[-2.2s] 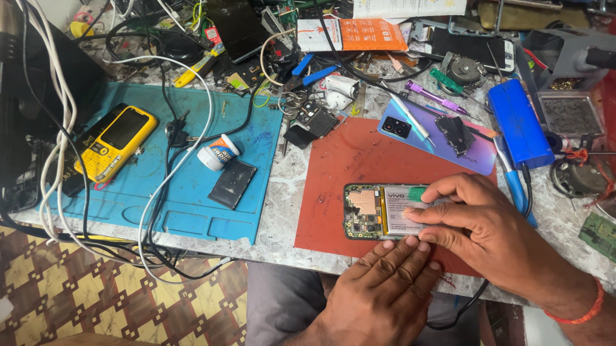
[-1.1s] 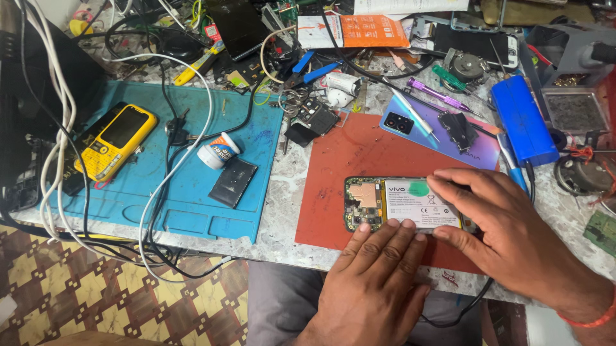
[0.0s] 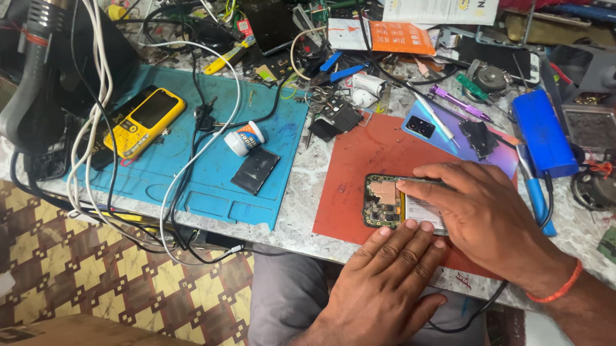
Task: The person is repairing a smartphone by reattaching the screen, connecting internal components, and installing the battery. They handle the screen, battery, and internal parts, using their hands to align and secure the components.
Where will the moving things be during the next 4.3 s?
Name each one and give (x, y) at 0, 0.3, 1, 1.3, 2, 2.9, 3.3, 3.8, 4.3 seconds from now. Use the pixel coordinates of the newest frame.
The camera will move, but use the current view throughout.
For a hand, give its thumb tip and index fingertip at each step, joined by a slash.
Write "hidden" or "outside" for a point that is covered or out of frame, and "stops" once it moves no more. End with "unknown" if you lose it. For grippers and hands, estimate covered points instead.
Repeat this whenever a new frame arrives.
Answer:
opened Vivo smartphone with battery: (424, 206) (425, 206) (426, 203) (417, 195) (412, 200) (409, 202) (408, 200) (417, 200) (416, 203)
blue-grey phone frame: (513, 17) (513, 17) (513, 17) (513, 17) (513, 17) (513, 17) (513, 17) (513, 17) outside
left hand: (442, 300)/(439, 243) (443, 302)/(439, 246) (437, 305)/(439, 254) (379, 228)/(377, 173) (374, 226)/(366, 167) (375, 226)/(367, 169) (375, 222)/(361, 168) stops
right hand: (445, 206)/(405, 186) (429, 213)/(406, 193) (438, 235)/(438, 170) (428, 231)/(431, 171) (428, 218)/(432, 159) (410, 237)/(411, 170) (425, 212)/(423, 183) (514, 33)/(533, 15) outside

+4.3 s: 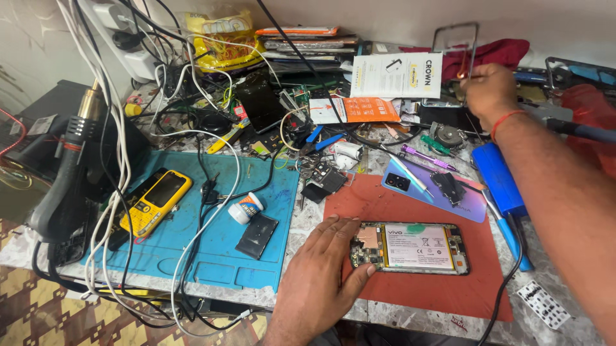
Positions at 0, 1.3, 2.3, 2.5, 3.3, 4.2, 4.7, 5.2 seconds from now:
blue-grey phone frame: (452, 62) (409, 249) (436, 288) (436, 289) (432, 294) stops
left hand: (371, 269)/(351, 221) (355, 267)/(340, 215) (356, 296)/(380, 280) (357, 303)/(378, 290) (352, 305)/(383, 287) (353, 306)/(385, 288) stops
right hand: (443, 64)/(455, 52) (428, 277)/(424, 250) (446, 301)/(442, 282) (424, 300)/(419, 264) (412, 268)/(400, 255) (414, 267)/(399, 251) (421, 264)/(397, 256) (423, 275)/(399, 260)

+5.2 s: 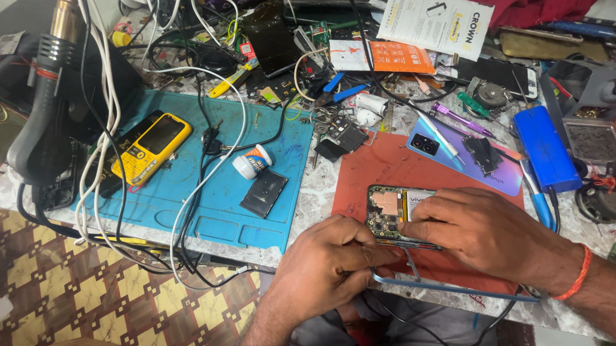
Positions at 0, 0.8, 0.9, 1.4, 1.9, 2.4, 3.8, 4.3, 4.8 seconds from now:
right hand: (434, 246)/(411, 229) (432, 248)/(411, 232) (433, 251)/(411, 234) (441, 238)/(414, 231) (432, 254)/(410, 233) (428, 266)/(422, 243) (432, 259)/(415, 238) (423, 240)/(409, 227) (391, 223)/(379, 217)

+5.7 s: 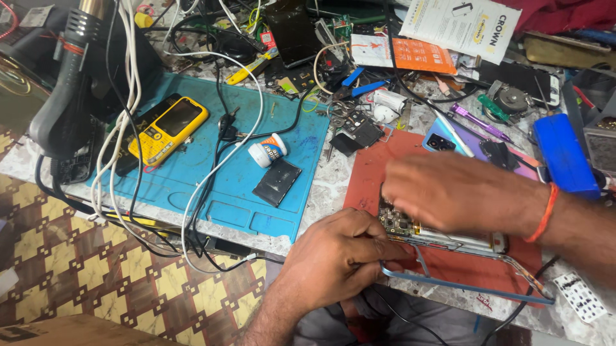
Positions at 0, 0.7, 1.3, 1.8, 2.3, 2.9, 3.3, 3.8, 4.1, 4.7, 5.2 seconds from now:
opened Vivo smartphone with battery: (441, 226) (441, 226) (441, 226) (434, 219) stops
blue-grey phone frame: (464, 269) (457, 271) (452, 275) (448, 274) (447, 275) (444, 276) (436, 277) (435, 277) (442, 274) (448, 274) (449, 274)
black motherboard cover plate: (358, 130) (358, 130) (358, 130) (358, 130) (358, 130) (358, 130) (358, 130) (358, 130) (358, 130) (353, 131) (415, 111)
left hand: (373, 268)/(408, 256) (364, 270)/(398, 247) (390, 313)/(392, 249) (392, 310)/(390, 251) (391, 306)/(389, 253) (389, 306)/(386, 261) (380, 307)/(375, 264) (379, 310)/(374, 262) (385, 303)/(383, 259) (393, 301)/(389, 257) (394, 301)/(390, 256)
right hand: (401, 205)/(397, 197) (466, 172)/(461, 158) (474, 199)/(476, 175) (475, 259)/(478, 191) (455, 240)/(455, 179) outside outside outside (435, 146)/(437, 137) (354, 144)/(372, 121) (410, 103)/(413, 89)

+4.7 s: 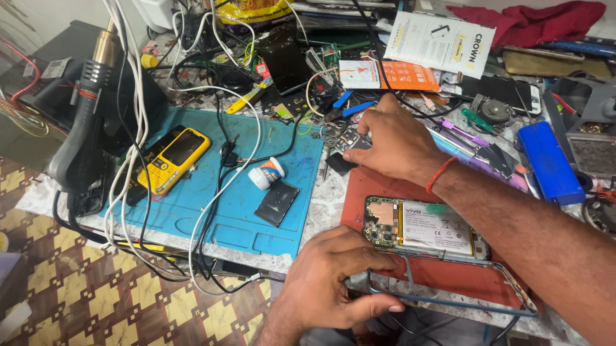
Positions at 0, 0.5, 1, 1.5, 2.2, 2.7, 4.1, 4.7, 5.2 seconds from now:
blue-grey phone frame: (449, 283) (449, 283) (447, 285) (449, 288) (450, 282) (449, 285) (442, 297) stops
black motherboard cover plate: (348, 148) (403, 127) (440, 142) (421, 181) (439, 183) (431, 209) (392, 227) stops
left hand: (397, 313)/(390, 269) (398, 313)/(391, 268) (399, 316)/(390, 273) (398, 324)/(386, 284) (378, 299)/(395, 283) (376, 299)/(390, 287) (405, 332)/(389, 287) (406, 330)/(390, 282) (406, 332)/(393, 279)
right hand: (351, 160)/(367, 137) (401, 119)/(402, 106) (447, 132)/(442, 132) (431, 173)/(417, 172) (450, 182)/(441, 148) (432, 206)/(421, 179) (384, 225)/(392, 202) stops

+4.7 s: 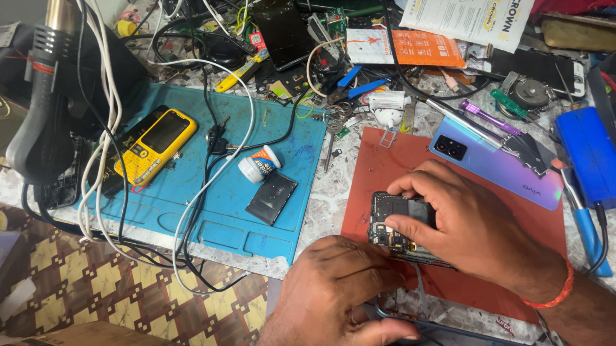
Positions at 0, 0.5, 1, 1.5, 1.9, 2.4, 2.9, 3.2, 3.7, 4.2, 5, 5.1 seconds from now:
right hand: (390, 224)/(397, 191) (390, 224)/(399, 192) (389, 227)/(392, 191) (391, 231)/(392, 193) (391, 233)/(387, 207) (442, 216)/(403, 202) (447, 207)/(415, 185) (454, 223)/(414, 206) (448, 240)/(408, 229) (444, 246)/(418, 249) (414, 230)/(404, 204) (409, 238)/(402, 200)

